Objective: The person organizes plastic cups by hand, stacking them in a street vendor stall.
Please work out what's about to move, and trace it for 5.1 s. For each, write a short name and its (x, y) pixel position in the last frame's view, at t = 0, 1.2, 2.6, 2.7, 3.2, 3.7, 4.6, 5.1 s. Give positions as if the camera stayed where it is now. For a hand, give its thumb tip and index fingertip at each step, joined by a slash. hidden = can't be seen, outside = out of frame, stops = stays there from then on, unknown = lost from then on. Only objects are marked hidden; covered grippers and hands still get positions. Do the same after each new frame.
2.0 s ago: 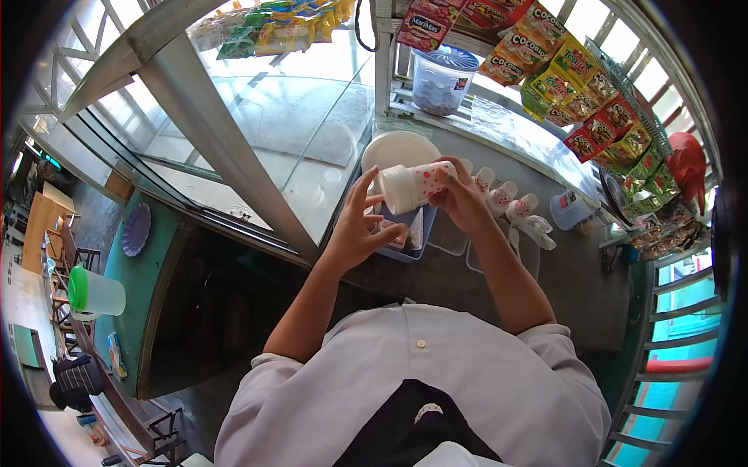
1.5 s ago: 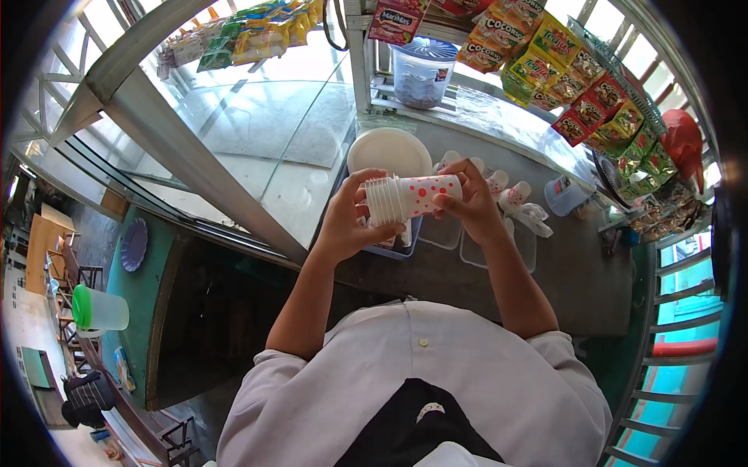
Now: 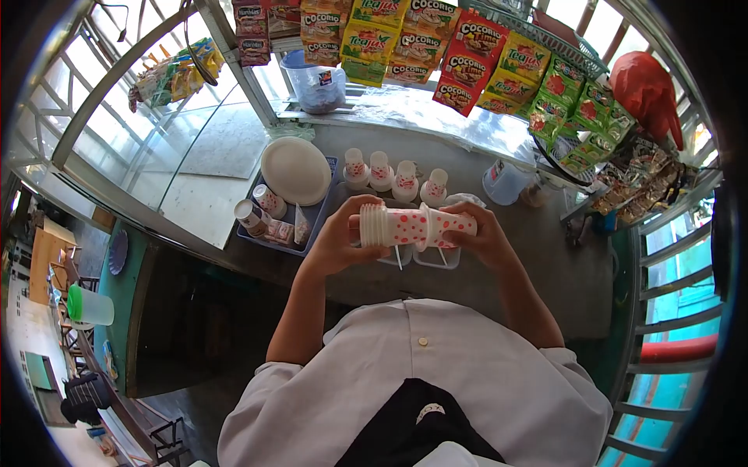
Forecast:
stack of red-dotted cups: (392, 226) (372, 253) (303, 222) (302, 222) (307, 225) (313, 225) (318, 220) (334, 222)
stack of red-dotted cups: (435, 187) (435, 187) (465, 178) (464, 174) (464, 170) (466, 171) (468, 171) (440, 181)
single red-dotted cup: (450, 228) (434, 165) hidden hidden hidden hidden hidden hidden
left hand: (388, 256)/(381, 203) (360, 257)/(354, 237) (275, 229)/(291, 220) (271, 229)/(290, 220) (277, 233)/(290, 221) (285, 232)/(299, 221) (291, 226)/(304, 216) (313, 230)/(314, 217)
right hand: (443, 242)/(438, 217) (447, 177)/(458, 164) (486, 177)/(487, 174) (484, 174)/(487, 168) (485, 172)/(492, 160) (486, 173)/(496, 162) (486, 176)/(501, 160) (445, 178)/(461, 170)

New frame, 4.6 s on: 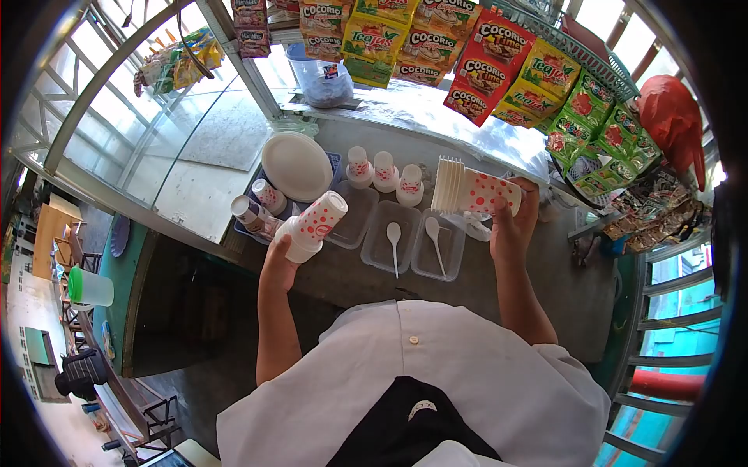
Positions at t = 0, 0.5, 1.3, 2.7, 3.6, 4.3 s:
stack of red-dotted cups: (312, 226) (328, 229) (372, 244) (357, 236) (383, 220) (401, 243)
stack of red-dotted cups: (475, 190) (446, 190) (435, 197) stops
left hand: (282, 233)/(299, 220) (304, 239)/(309, 221) (363, 267)/(354, 223) (356, 263)/(336, 218) (382, 246)/(362, 201) (398, 266)/(385, 222)
right hand: (492, 199)/(512, 182) (451, 188)/(469, 180) (400, 211)/(395, 192) (432, 202)/(434, 177) (439, 234)/(447, 211) (423, 235)/(412, 226)

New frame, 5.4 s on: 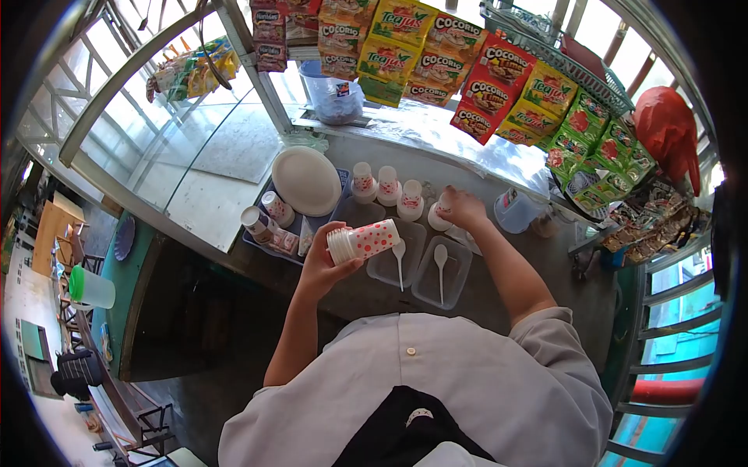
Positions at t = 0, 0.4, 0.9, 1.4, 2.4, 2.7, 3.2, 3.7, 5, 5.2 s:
stack of red-dotted cups: (363, 242) (383, 242) (389, 240) (368, 232) (368, 232) (366, 238) (326, 258) (228, 282) (205, 241) (204, 250)
stack of red-dotted cups: (277, 208) (277, 208) (277, 208) (277, 208) (277, 208) (277, 208) (277, 208) (270, 201) (237, 195) (222, 207)
left hand: (362, 263)/(345, 224) (385, 266)/(369, 221) (381, 267)/(365, 216) (363, 256)/(342, 213) (365, 261)/(346, 215) (360, 258)/(345, 217) (320, 273)/(307, 239) (235, 295)/(221, 264) (213, 261)/(210, 216) (212, 269)/(209, 225)
right hand: (438, 216)/(446, 192) (400, 238)/(392, 231) (409, 248)/(400, 223) (450, 210)/(449, 190) (456, 188)/(455, 178) (447, 206)/(446, 186) (379, 208)/(388, 203) (266, 212)/(262, 192) (227, 200)/(241, 183) (213, 223)/(207, 189)

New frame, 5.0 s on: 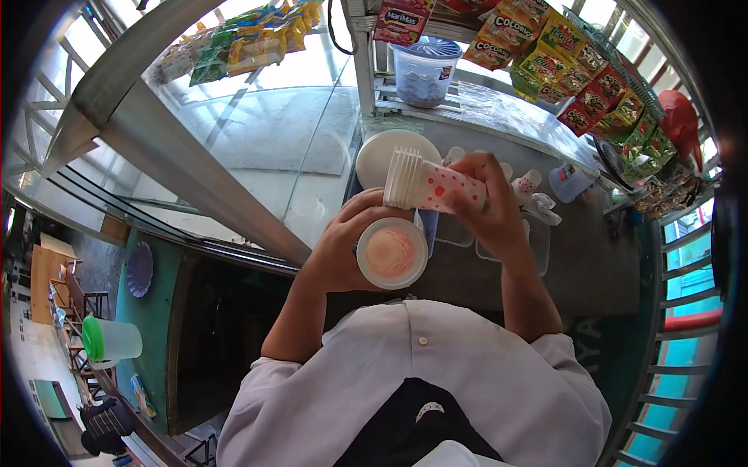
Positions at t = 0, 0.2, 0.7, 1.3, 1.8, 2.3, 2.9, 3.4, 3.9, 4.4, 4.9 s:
stack of red-dotted cups: (392, 252) (389, 265) (391, 280) (397, 289) (408, 294) (421, 289) (435, 288) (500, 274) (570, 267) (599, 245) (593, 231)
stack of red-dotted cups: (432, 187) (430, 203) (430, 220) (438, 229) (450, 241) (469, 245) (483, 241) (538, 227) (595, 224) (605, 214) (609, 206)
left hand: (402, 276)/(406, 216) (397, 287)/(403, 229) (397, 298)/(408, 245) (404, 306)/(416, 254) (414, 315)/(431, 265) (424, 329)/(444, 259) (438, 328)/(459, 258) (504, 310)/(521, 245) (573, 296)/(584, 243) (606, 272)/(605, 221) (609, 228)/(590, 210)
right hand: (448, 193)/(455, 171) (434, 225)/(425, 178) (438, 254)/(428, 195) (446, 262)/(436, 203) (458, 273)/(453, 216) (470, 283)/(472, 215) (481, 278)/(490, 216) (539, 263)/(554, 210) (595, 255)/(606, 210) (611, 234)/(611, 193) (617, 214)/(615, 175)

